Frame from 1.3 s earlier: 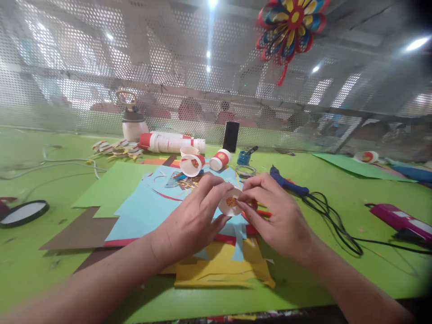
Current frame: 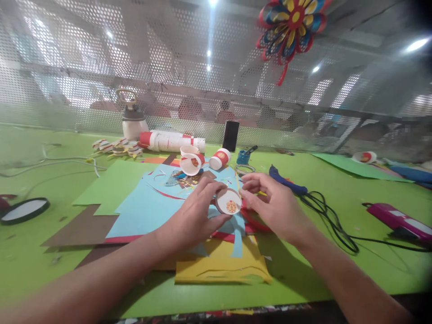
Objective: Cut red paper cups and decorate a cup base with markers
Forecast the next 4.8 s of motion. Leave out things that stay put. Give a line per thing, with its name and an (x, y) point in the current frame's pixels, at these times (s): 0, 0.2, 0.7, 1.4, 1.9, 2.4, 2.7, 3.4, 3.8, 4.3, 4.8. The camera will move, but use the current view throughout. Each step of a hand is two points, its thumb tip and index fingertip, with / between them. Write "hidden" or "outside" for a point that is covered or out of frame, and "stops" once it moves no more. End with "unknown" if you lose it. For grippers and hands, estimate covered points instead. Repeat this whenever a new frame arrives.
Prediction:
white paper cup base with gold emblem: (229, 202) (230, 203) (233, 214) (230, 223) (229, 223) (230, 221) (231, 220) (230, 219) (230, 209) (233, 204) (226, 201)
left hand: (227, 214)/(229, 192) (228, 214)/(231, 191) (233, 225)/(242, 203) (234, 238)/(238, 216) (234, 237)/(236, 219) (235, 236)/(236, 216) (233, 237)/(236, 211) (233, 235)/(233, 212) (228, 222)/(231, 202) (232, 211)/(230, 194) (228, 194)/(229, 198)
right hand: (241, 194)/(240, 184) (235, 208)/(232, 182) (236, 222)/(226, 202) (232, 226)/(229, 212) (232, 222)/(232, 217) (237, 218)/(232, 206) (239, 221)/(233, 205) (235, 222)/(230, 206) (237, 205)/(234, 198) (238, 200)/(229, 199) (238, 199)/(233, 187)

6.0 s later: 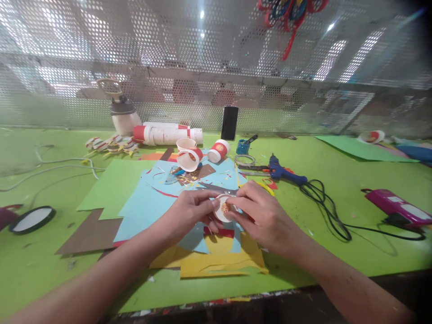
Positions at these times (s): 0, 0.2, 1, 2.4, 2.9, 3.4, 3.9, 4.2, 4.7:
right hand: (230, 209)/(226, 208) (229, 208)/(225, 208) (229, 207)/(225, 207) (227, 210)/(228, 180) (227, 209)/(226, 183) (227, 209)/(227, 180) (226, 210)/(224, 181) (229, 199)/(226, 182) (224, 209)/(223, 183)

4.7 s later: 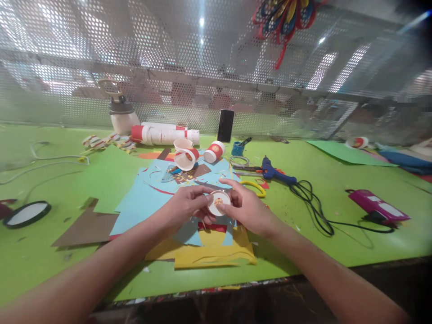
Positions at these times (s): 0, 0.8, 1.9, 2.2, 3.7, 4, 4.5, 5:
left hand: (220, 197)/(221, 196) (220, 197)/(219, 197) (223, 202)/(222, 194) (223, 202)/(219, 198) (227, 205)/(222, 203) (223, 201)/(220, 201) (225, 202)/(221, 200) (225, 204)/(218, 202)
right hand: (218, 205)/(217, 181) (223, 195)/(220, 180) (222, 204)/(220, 178) (221, 204)/(219, 178) (222, 201)/(218, 185) (221, 204)/(218, 184) (219, 210)/(216, 184) (218, 204)/(217, 184)

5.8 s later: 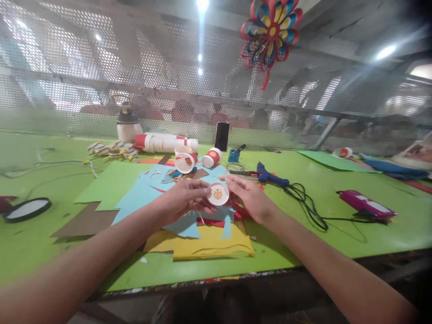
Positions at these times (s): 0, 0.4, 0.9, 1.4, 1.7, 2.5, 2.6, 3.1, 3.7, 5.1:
white paper cup base with gold emblem: (218, 193) (216, 198) (213, 200) (215, 195) (215, 191) (210, 192) (211, 193) (215, 188) (213, 194) (208, 214)
left hand: (216, 193)/(215, 192) (221, 196)/(219, 197) (221, 201)/(215, 193) (211, 189)/(218, 185) (216, 194)/(217, 185) (210, 195)/(216, 187) (211, 196)/(217, 188) (212, 203)/(218, 174) (212, 208)/(217, 185) (209, 229)/(213, 204)
right hand: (223, 182)/(217, 180) (220, 190)/(216, 184) (217, 192)/(214, 186) (220, 187)/(217, 181) (222, 184)/(220, 177) (215, 205)/(214, 179) (214, 206)/(212, 184) (216, 199)/(216, 179) (230, 182)/(227, 172) (245, 166)/(242, 169)

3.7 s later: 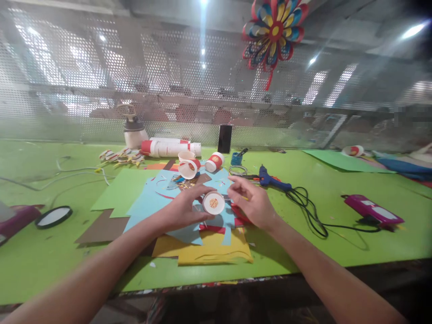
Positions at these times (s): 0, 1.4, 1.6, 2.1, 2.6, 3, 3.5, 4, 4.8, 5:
white paper cup base with gold emblem: (214, 202) (210, 220) (211, 221) (211, 220) (210, 220) (210, 219) (211, 211) (209, 213) stops
left hand: (213, 216)/(217, 194) (211, 235)/(214, 210) (210, 236)/(216, 208) (211, 236)/(214, 211) (213, 236)/(213, 212) (213, 233)/(213, 213) (216, 224)/(213, 203) (213, 226)/(211, 206) (213, 226)/(220, 197) (212, 226)/(220, 196)
right hand: (229, 192)/(227, 180) (246, 172)/(243, 174) (246, 173)/(243, 174) (245, 175)/(243, 177) (244, 175)/(242, 178) (245, 174)/(243, 176) (246, 173)/(243, 175) (255, 164)/(254, 169) (257, 162)/(258, 164) (255, 163)/(255, 166)

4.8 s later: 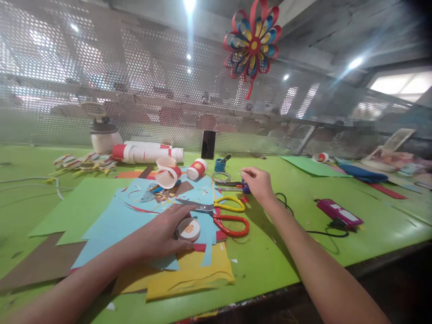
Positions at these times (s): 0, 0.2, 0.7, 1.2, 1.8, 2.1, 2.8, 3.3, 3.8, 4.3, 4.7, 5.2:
white marker pen: hidden hidden hidden hidden hidden hidden hidden (229, 192) (235, 205) (229, 203) (223, 194) (222, 201)
left hand: (192, 244)/(201, 209) (192, 243)/(201, 208) (192, 242)/(203, 211) (191, 244)/(201, 210) (191, 243)/(200, 211) (188, 236)/(197, 212) (191, 241)/(194, 218) (193, 243)/(198, 213) (191, 241)/(192, 222) (192, 241)/(189, 221) (190, 240)/(200, 217) (195, 243)/(188, 227)
right hand: (240, 170)/(240, 172) (238, 171)/(238, 173) (236, 173)/(237, 175) (232, 178)/(234, 182) (228, 189)/(229, 186) (226, 190)/(228, 186) (226, 181)/(227, 180) (221, 182)/(222, 175) (225, 197)/(219, 196) (217, 205)/(212, 196) (217, 196)/(213, 202) (207, 210)/(211, 211)

